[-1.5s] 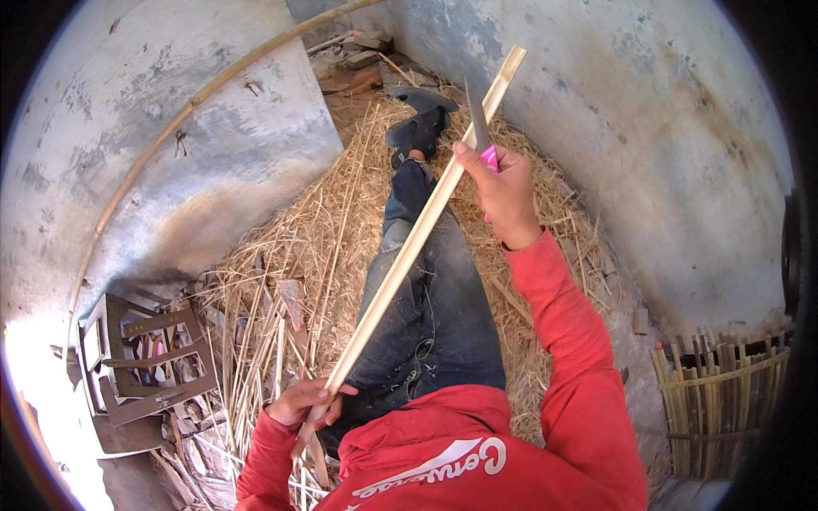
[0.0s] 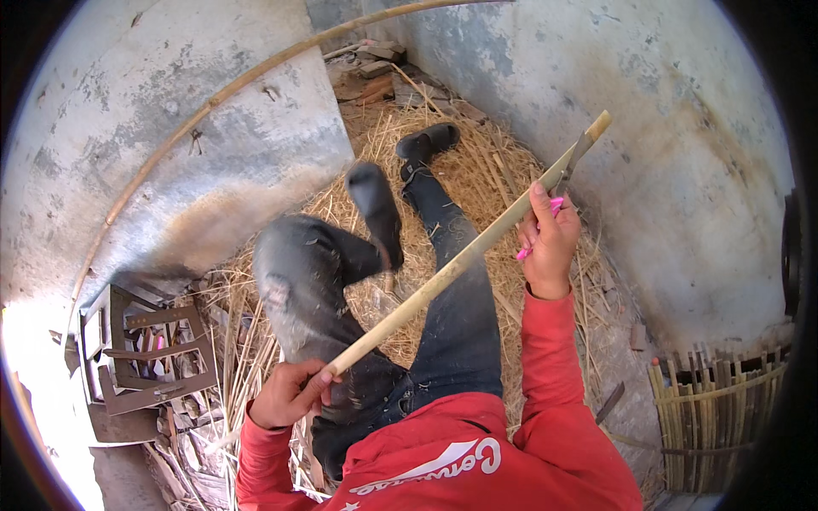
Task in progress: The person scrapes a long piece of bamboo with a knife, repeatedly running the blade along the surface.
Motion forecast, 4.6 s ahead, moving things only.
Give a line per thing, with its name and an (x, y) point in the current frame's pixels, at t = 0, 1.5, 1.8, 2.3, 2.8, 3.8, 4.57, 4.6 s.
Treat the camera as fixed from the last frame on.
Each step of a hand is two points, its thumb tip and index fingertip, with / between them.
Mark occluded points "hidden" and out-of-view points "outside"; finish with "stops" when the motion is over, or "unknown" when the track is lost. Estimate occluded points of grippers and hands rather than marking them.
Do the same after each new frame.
long bamboo strip: (441, 278) (421, 264) (413, 272) (409, 264) (412, 259) (401, 263) (409, 254) (410, 254)
knife with pink handle: (561, 189) (526, 204) (531, 197) (462, 238) (555, 178) (511, 191) (434, 249) (437, 242)
left hand: (329, 376)/(336, 384) (315, 330)/(309, 322) (318, 327)/(311, 320) (333, 318)/(316, 320) (340, 311)/(324, 312) (351, 307)/(333, 310) (399, 276)/(382, 280) (401, 274)/(383, 278)
right hand: (540, 183)/(536, 195) (533, 209)/(528, 225) (529, 198)/(529, 221) (468, 235)/(473, 255) (550, 183)/(549, 210) (509, 196)/(507, 221) (452, 237)/(462, 262) (449, 241)/(460, 265)

